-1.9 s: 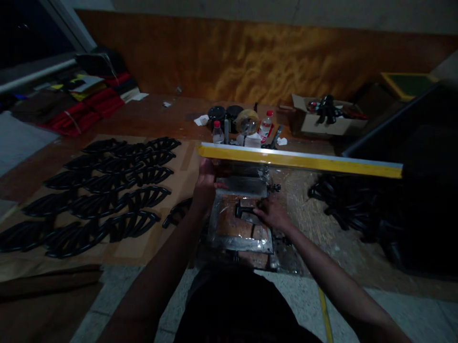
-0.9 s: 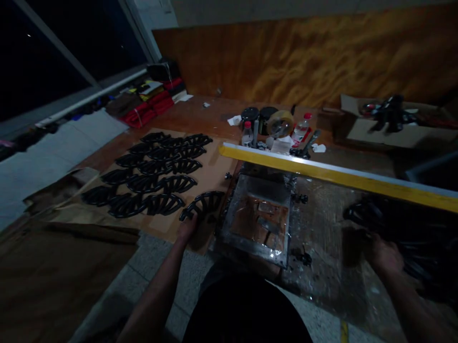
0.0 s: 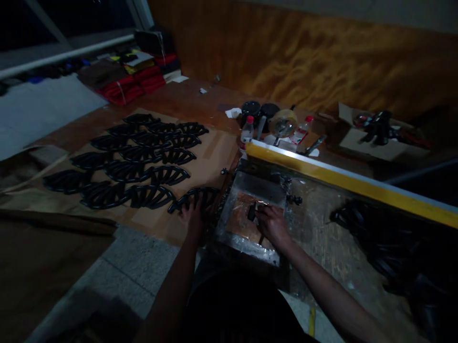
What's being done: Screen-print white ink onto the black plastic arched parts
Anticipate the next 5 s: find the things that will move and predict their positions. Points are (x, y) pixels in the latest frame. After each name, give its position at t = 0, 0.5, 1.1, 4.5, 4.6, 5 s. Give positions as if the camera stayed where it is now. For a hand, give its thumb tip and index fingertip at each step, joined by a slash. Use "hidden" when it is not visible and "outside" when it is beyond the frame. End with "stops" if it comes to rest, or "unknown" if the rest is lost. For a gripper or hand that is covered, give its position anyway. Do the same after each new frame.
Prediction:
bunch of black arched parts: (195, 198) (197, 199) (188, 205) (222, 138) stops
black plastic arched part: (177, 205) (177, 204) (168, 213) hidden hidden hidden
black plastic arched part: hidden hidden hidden (348, 217) (349, 217) (295, 221)
left hand: (208, 207)/(201, 197) (206, 212)/(202, 201) (202, 215)/(195, 204) unknown
right hand: (260, 219)/(253, 215) (227, 218)/(220, 221) (208, 215)/(202, 218) (332, 230)/(332, 224) (338, 230)/(339, 226) (305, 225)/(304, 222)

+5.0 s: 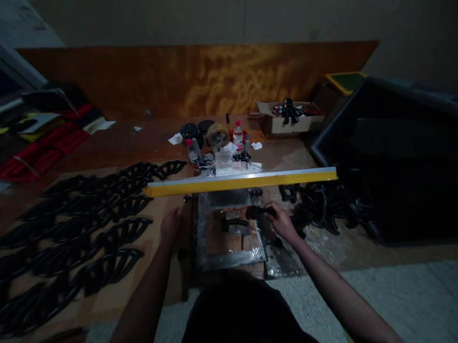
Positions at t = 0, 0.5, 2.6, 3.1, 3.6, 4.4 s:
aluminium screen-printing frame with yellow edge: (236, 179) (246, 216) (245, 175) (245, 175) (243, 221) (239, 224)
small ink squeegee: (224, 161) (224, 161) (224, 161) (224, 161) (224, 161) (230, 220)
black plastic arched part: (235, 223) hidden hidden (174, 225) (153, 230) (153, 230)
black plastic arched part: (260, 212) (284, 192) (239, 221) (246, 216) hidden hidden
left hand: (180, 209)/(181, 208) (191, 206)/(200, 208) unknown
right hand: (269, 211)/(267, 209) (280, 192)/(277, 190) (243, 221)/(243, 223) (251, 217)/(245, 214) (263, 205)/(256, 201) (238, 226)/(233, 226)

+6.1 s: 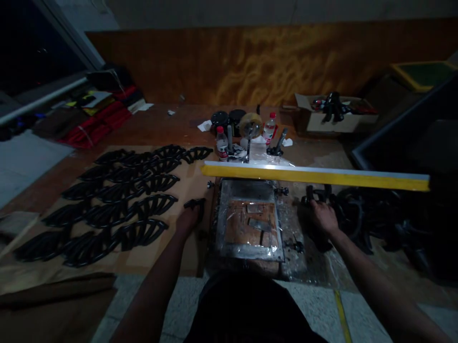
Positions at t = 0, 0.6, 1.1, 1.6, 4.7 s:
aluminium screen-printing frame with yellow edge: (293, 172) (274, 199) (260, 218) (259, 217) (269, 214)
small ink squeegee: (258, 152) (258, 152) (258, 152) (259, 223) (254, 180)
black plastic arched part: (311, 198) (251, 220) hidden hidden (201, 209)
right hand: (311, 210)/(307, 207) (256, 221)/(247, 214) (279, 188)/(281, 176) (264, 227)/(257, 227) (287, 198)/(288, 200)

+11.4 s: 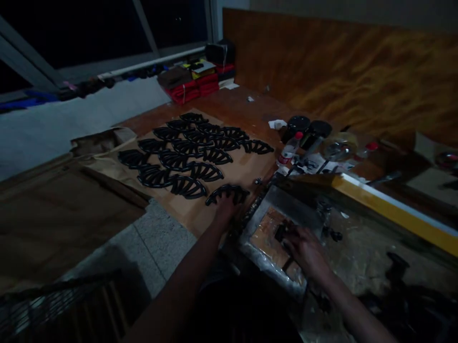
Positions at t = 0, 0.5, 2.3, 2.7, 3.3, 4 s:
aluminium screen-printing frame with yellow edge: (365, 198) (365, 198) (365, 198) (365, 198) (318, 232) (288, 243)
small ink squeegee: (337, 186) (337, 186) (337, 186) (337, 186) (337, 186) (295, 242)
bunch of black arched parts: (228, 194) (228, 194) hidden (250, 160) stops
black plastic arched part: (288, 235) hidden hidden (275, 238) hidden hidden
right hand: (287, 239)/(281, 235) (241, 200)/(241, 204) unknown

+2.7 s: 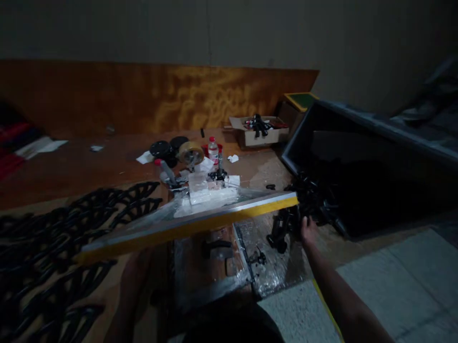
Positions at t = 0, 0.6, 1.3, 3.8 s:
aluminium screen-printing frame with yellow edge: (200, 217) (219, 231) (219, 246) (221, 242)
small ink squeegee: (198, 187) (198, 187) (208, 252) (196, 208)
right hand: (302, 217)/(305, 216) (263, 202)/(261, 197) (220, 250)/(214, 251) (242, 216)/(244, 220)

